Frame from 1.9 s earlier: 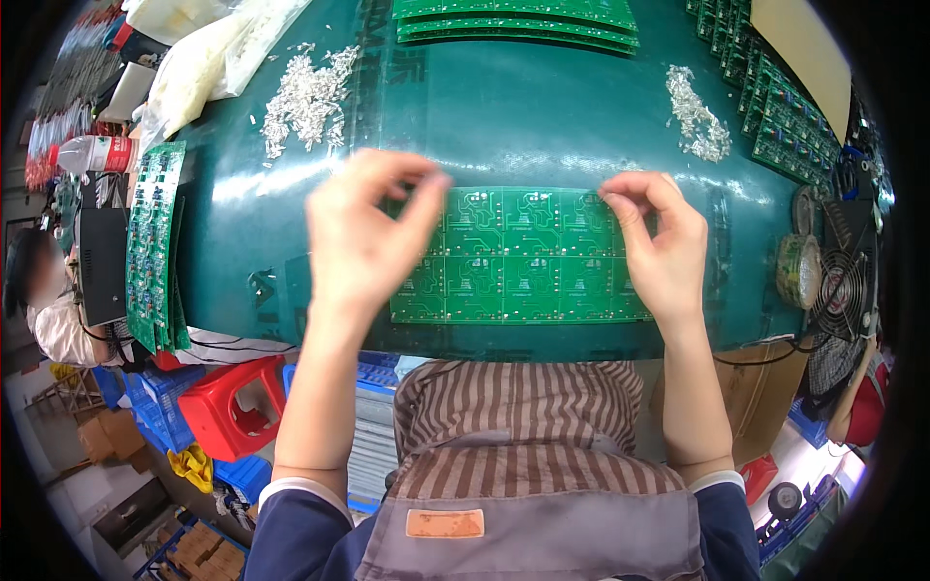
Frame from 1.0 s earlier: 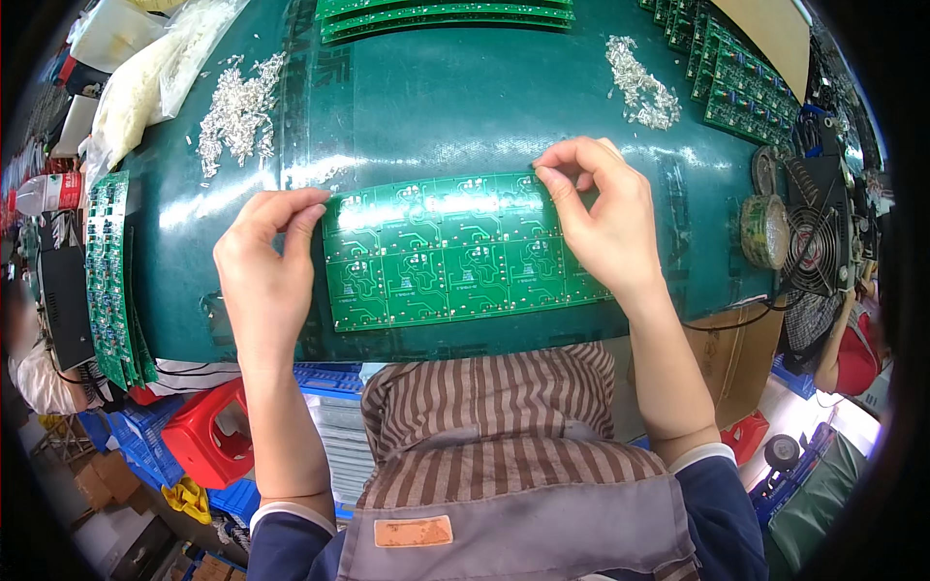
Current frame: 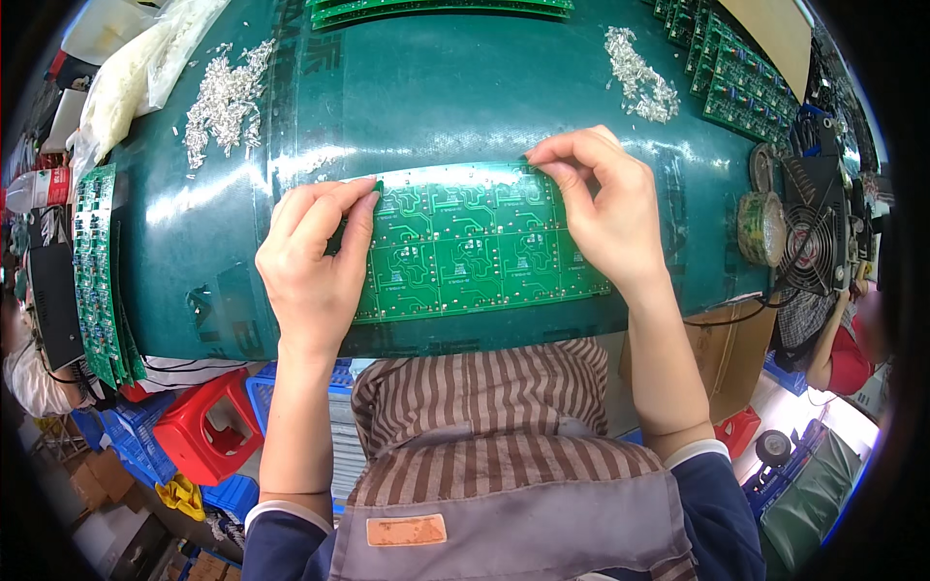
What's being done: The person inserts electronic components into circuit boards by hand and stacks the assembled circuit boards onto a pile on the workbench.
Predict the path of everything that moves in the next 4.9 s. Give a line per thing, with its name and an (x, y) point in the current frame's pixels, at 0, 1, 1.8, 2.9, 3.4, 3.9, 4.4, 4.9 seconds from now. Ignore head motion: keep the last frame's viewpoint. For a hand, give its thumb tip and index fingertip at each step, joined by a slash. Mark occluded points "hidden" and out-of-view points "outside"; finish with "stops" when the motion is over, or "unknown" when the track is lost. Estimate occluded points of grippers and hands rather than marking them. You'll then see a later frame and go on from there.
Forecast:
left hand: (361, 198)/(361, 181) (355, 195)/(357, 179) (353, 193)/(353, 175) (327, 192)/(326, 181) (334, 186)/(322, 185) (327, 187)/(315, 186) stops
right hand: (551, 164)/(540, 158) (553, 164)/(541, 158) (552, 162)/(541, 159) (592, 135)/(597, 131) (578, 178)/(579, 167) (579, 180)/(582, 176) (596, 172)/(593, 164) (593, 166)/(588, 157)

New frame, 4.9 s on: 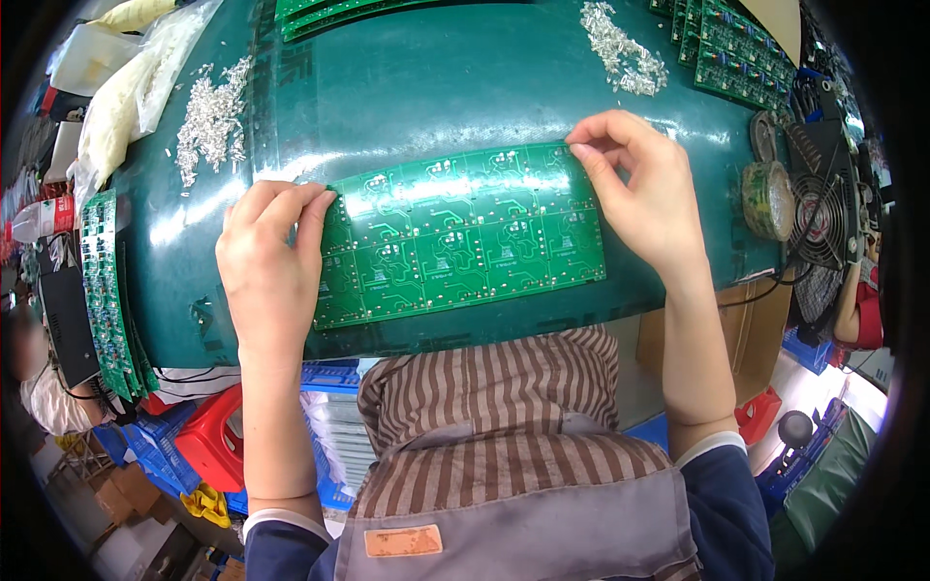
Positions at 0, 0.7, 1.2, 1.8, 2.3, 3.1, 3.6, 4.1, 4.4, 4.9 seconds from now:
left hand: (313, 195)/(308, 190) (240, 161)/(228, 163) (231, 166)/(219, 172) (228, 197)/(225, 184) (389, 241)/(389, 220) (391, 245)/(385, 242) (373, 249)/(371, 238) (373, 254)/(376, 246) (372, 256)/(380, 249) (378, 251)/(392, 245)
right hand: (582, 148)/(577, 139) (583, 149)/(584, 141) (580, 146)/(579, 141) (576, 151)/(576, 146) (638, 127)/(635, 119) (592, 168)/(593, 161) (508, 226)/(507, 221) (508, 225)/(507, 220) (508, 227)/(507, 221) (497, 221)/(491, 214)

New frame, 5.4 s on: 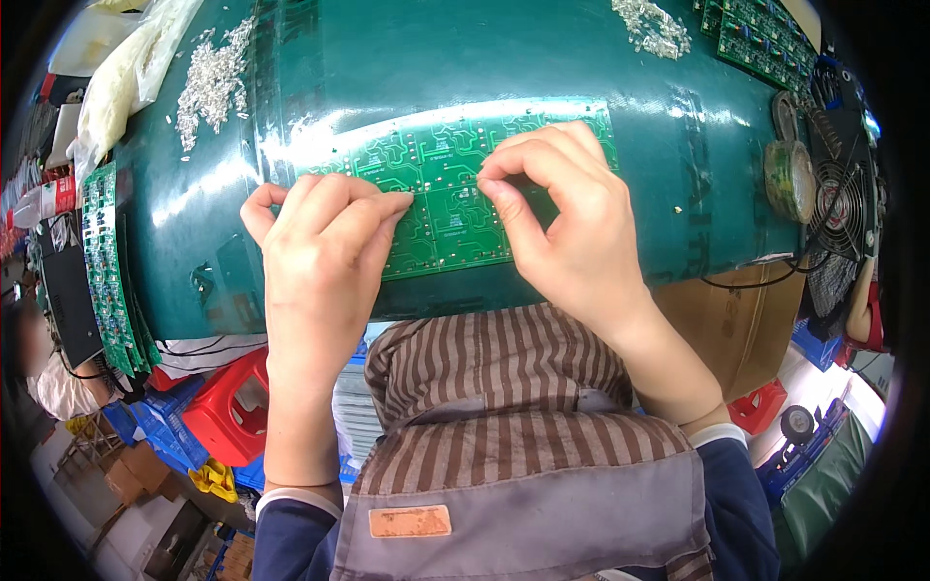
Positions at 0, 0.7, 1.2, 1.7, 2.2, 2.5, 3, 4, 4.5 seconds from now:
left hand: (387, 213)/(393, 202) (358, 198)/(358, 183) (245, 142)/(237, 143) (290, 181)/(286, 170) (336, 217)/(328, 212) (333, 215)/(322, 212) (332, 217)/(323, 219) (329, 226)/(319, 222) (335, 233)/(330, 218)
right hand: (494, 186)/(501, 183) (498, 185)/(502, 181) (498, 196)/(502, 192) (630, 38)/(634, 34) (637, 73)/(640, 68) (650, 115)/(645, 105) (652, 144)/(647, 126) (616, 175)/(617, 168) (622, 174)/(627, 168)

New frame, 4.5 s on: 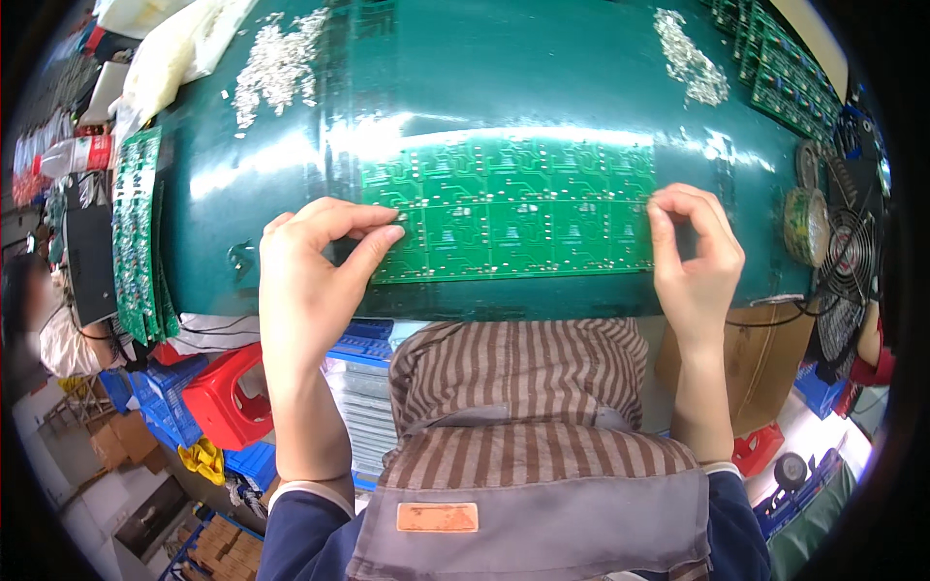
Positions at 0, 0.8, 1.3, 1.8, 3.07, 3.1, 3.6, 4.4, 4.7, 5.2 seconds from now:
green circuit board panel: (516, 203) (516, 203) (516, 203) (516, 203) (516, 203) (516, 203) (512, 205) outside stops
left hand: (388, 231)/(383, 216) (302, 95)/(293, 97) (267, 110)/(259, 103) (567, 215)/(580, 203) (565, 209)/(570, 204) (567, 210)/(573, 205) (562, 213)/(563, 186) (127, 210)/(103, 203) (167, 259)/(108, 224) (160, 254)/(104, 228)

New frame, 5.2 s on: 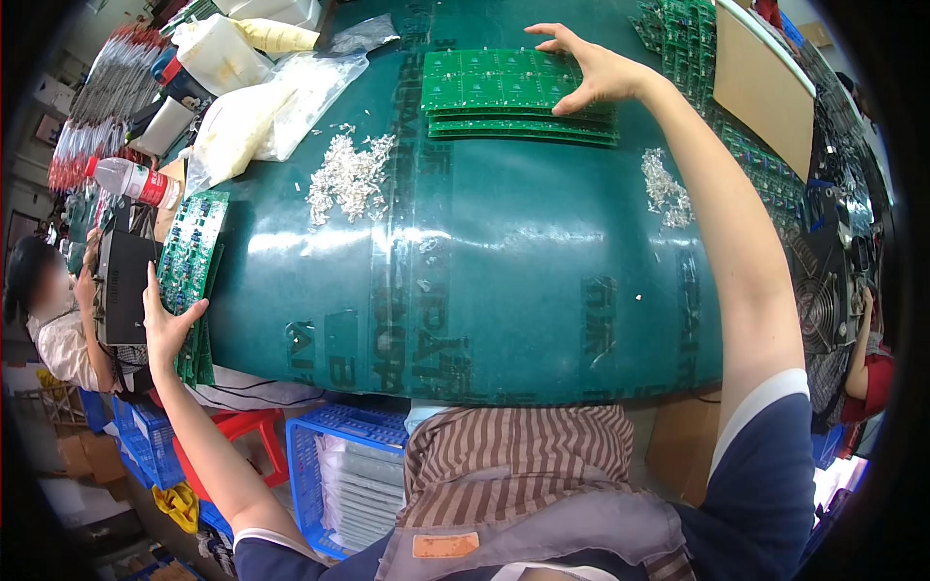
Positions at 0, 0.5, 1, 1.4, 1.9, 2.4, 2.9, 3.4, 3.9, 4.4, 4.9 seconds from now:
green circuit board panel: (186, 270) (187, 268) (186, 261) (336, 264) (527, 346) (538, 312) stops
left hand: (199, 304)/(148, 260) (195, 303)/(149, 264) (185, 309)/(139, 259) (315, 340)/(259, 234) (453, 390)/(480, 328) (510, 271)/(520, 254) (370, 207)/(362, 201) (378, 203)/(375, 199) (381, 202)/(375, 193) (463, 237)/(461, 223) (499, 262)/(503, 251)
right hand: (558, 114)/(525, 29) (558, 117)/(526, 32) (637, 177)/(643, 171) (650, 211)/(656, 204) (659, 222)/(662, 215) (628, 241)/(625, 236) (589, 264)/(589, 255) (559, 260)/(560, 256) (567, 258)/(568, 255) (567, 259)/(564, 255) (567, 260)/(560, 259)

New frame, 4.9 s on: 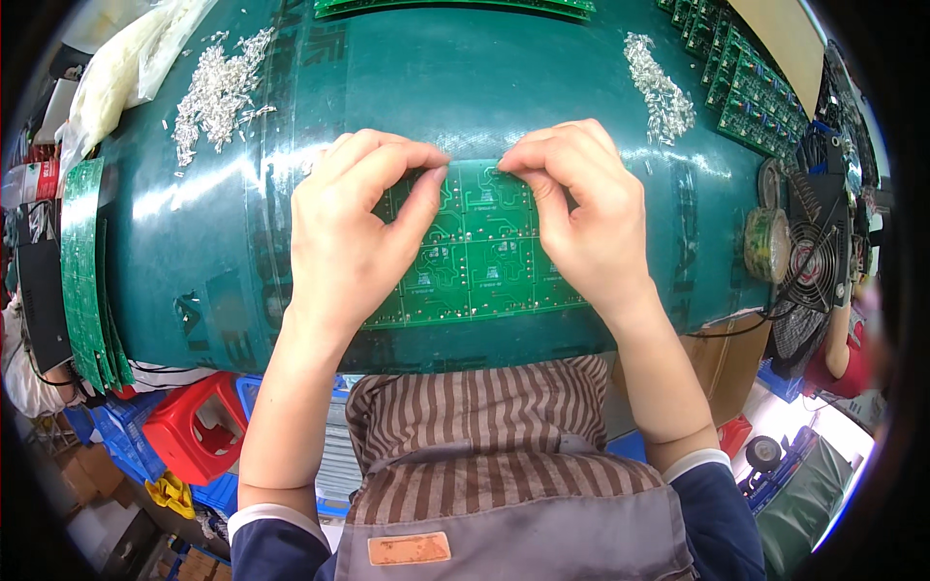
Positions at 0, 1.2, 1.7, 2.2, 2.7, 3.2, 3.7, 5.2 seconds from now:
left hand: (424, 174)/(429, 157) (411, 173)/(410, 161) (408, 173)/(406, 158) (417, 171)/(418, 164) (416, 183)/(421, 168) (266, 115)/(252, 112) (240, 130)/(230, 131) (289, 160)/(288, 142)
right hand: (525, 166)/(516, 165) (645, 171)/(650, 167) (585, 164)/(575, 150) (579, 165)/(585, 161) (576, 166)/(583, 161) (585, 167)/(593, 165) (571, 169)/(579, 164) (631, 144)/(636, 130)

